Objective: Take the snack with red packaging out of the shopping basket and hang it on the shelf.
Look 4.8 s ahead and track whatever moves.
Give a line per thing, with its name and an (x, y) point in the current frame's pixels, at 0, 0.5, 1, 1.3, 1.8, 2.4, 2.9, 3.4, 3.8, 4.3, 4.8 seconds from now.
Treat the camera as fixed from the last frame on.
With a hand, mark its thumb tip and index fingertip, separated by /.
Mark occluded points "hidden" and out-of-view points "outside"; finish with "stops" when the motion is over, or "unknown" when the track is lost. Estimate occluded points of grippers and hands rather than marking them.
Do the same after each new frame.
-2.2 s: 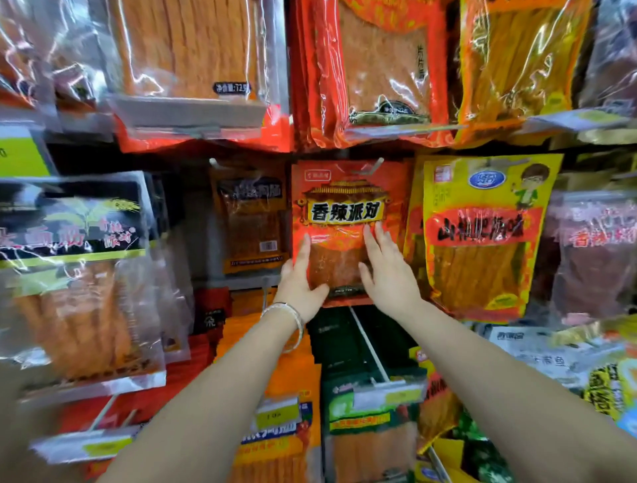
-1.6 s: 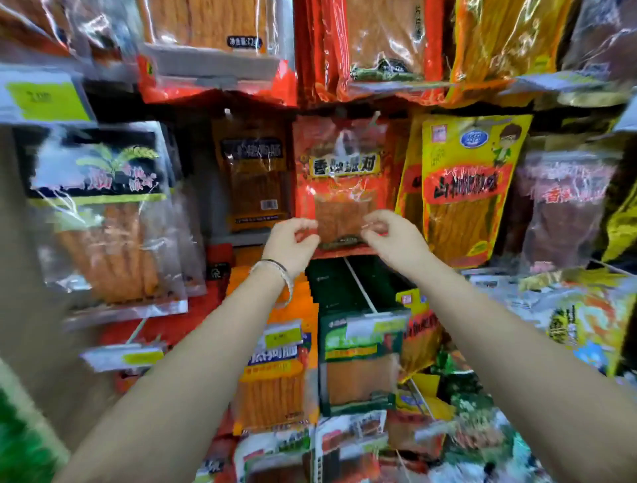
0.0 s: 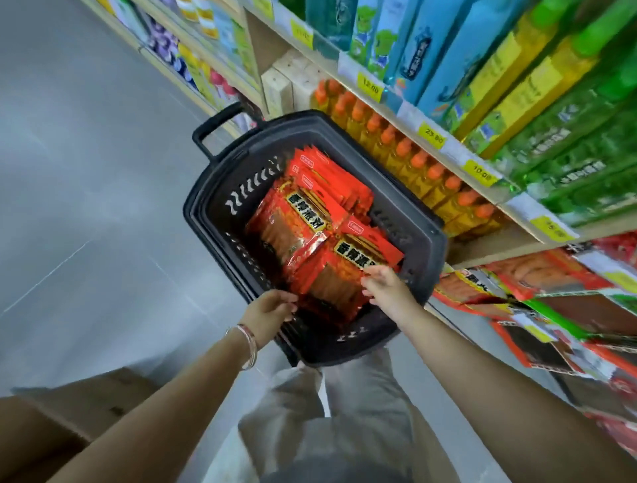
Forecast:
red snack packet: (343, 273) (343, 277) (342, 278) (320, 288) (320, 287) (314, 264) (352, 218) outside hidden hidden hidden
red snack packet: hidden hidden (351, 240) (354, 255) (357, 265) (362, 260) (456, 265) outside hidden hidden hidden
left hand: (287, 305)/(296, 300) (302, 269)/(308, 263) (337, 267)/(334, 261) (303, 264)/(298, 263) (306, 262)/(299, 262) (294, 248)/(289, 246) (353, 203)/(356, 212) outside unknown
right hand: (361, 277)/(361, 271) (360, 247)/(369, 235) (350, 259)/(347, 258) (367, 230)/(366, 231) (373, 274)/(387, 252) (381, 253)/(383, 257) (459, 285)/(463, 285) outside unknown

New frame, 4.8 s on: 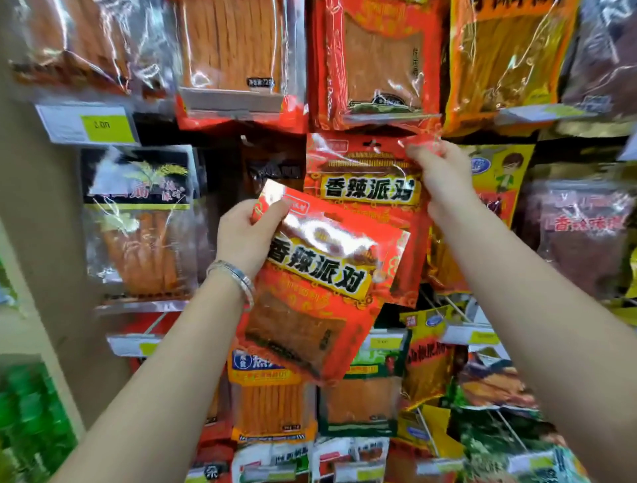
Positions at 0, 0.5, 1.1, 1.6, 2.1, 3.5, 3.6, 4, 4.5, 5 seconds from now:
red snack packet: (314, 284) (333, 260) (379, 250) (378, 227) (361, 216) hidden hidden hidden hidden hidden
red snack packet: (370, 211) (380, 177) (358, 150) hidden hidden hidden hidden hidden hidden hidden
left hand: (288, 197)/(279, 223) (302, 178)/(298, 205) (324, 173)/(310, 127) (345, 173)/(337, 113) (336, 272)/(337, 226) unknown
right hand: (403, 147)/(406, 145) (418, 174)/(430, 183) (413, 165)/(408, 166) (414, 142)/(414, 153) (378, 258)/(386, 221) outside outside outside outside outside

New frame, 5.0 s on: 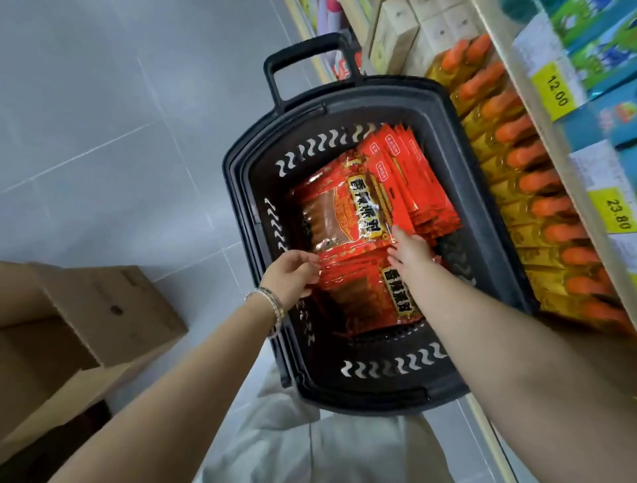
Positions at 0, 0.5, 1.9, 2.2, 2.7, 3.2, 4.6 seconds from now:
red snack packet: (348, 209) (365, 232) (348, 262) (363, 286) (375, 300) (318, 308) (378, 267)
red snack packet: (370, 292) (370, 292) (389, 319) (391, 344) (476, 414) (468, 427) (406, 300)
left hand: (313, 264)/(319, 260) (348, 222)/(322, 196) (318, 244)/(311, 247) (328, 263)/(323, 270) (331, 296)/(327, 335) (272, 303)/(266, 332) (383, 251)/(373, 249)
right hand: (392, 226)/(392, 236) (414, 237)/(408, 233) (430, 320)/(434, 320) (447, 341)/(441, 334) (547, 409)/(538, 388) (543, 403)/(533, 396) (415, 270)/(445, 248)

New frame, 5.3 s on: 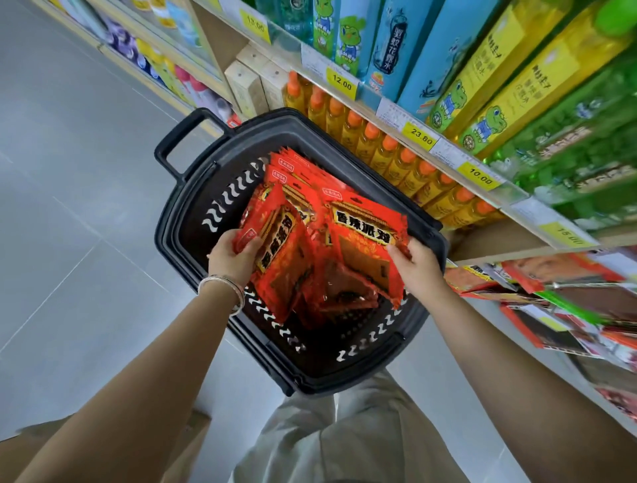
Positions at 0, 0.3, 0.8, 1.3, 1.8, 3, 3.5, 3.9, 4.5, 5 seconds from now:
red snack packet: (276, 254) (308, 256) outside hidden hidden hidden hidden hidden hidden hidden
red snack packet: (366, 247) (413, 234) outside hidden hidden hidden hidden hidden hidden hidden
left hand: (260, 235)/(253, 233) (304, 231)/(303, 238) (622, 342)/(587, 360) unknown
right hand: (386, 242)/(384, 243) (427, 243)/(423, 255) outside unknown

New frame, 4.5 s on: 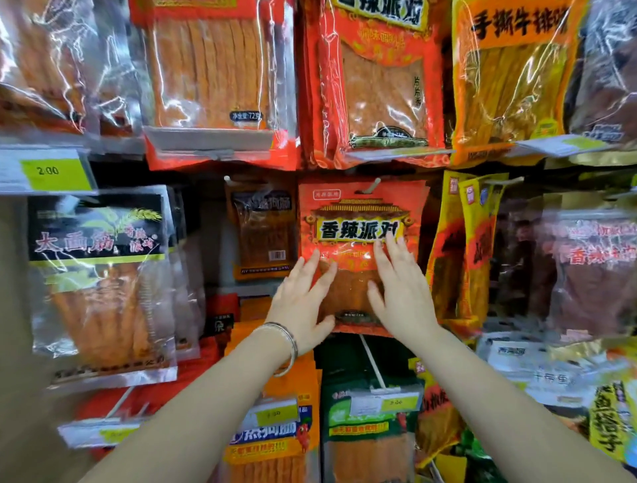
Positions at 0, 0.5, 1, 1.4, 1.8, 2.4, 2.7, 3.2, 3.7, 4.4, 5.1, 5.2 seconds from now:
red snack packet: (358, 254) (353, 239) (351, 244) stops
left hand: (332, 314)/(334, 261) (328, 301)/(327, 259) outside unknown
right hand: (373, 280)/(377, 241) (359, 272)/(361, 236) outside outside outside outside outside outside outside outside outside outside

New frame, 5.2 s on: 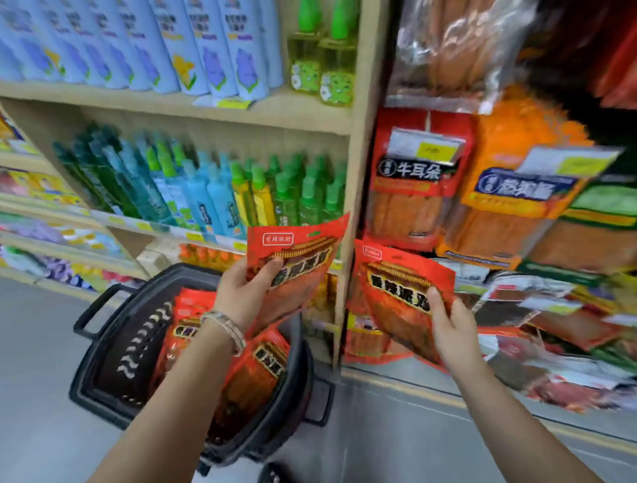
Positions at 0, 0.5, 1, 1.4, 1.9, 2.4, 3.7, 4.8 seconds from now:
red snack packet: (294, 274) (617, 220) outside outside outside outside outside outside
red snack packet: (403, 301) outside outside outside outside outside hidden hidden
left hand: (278, 258)/(282, 262) (578, 154)/(594, 154) outside outside outside outside outside outside
right hand: (428, 290)/(419, 295) outside outside outside outside outside outside outside

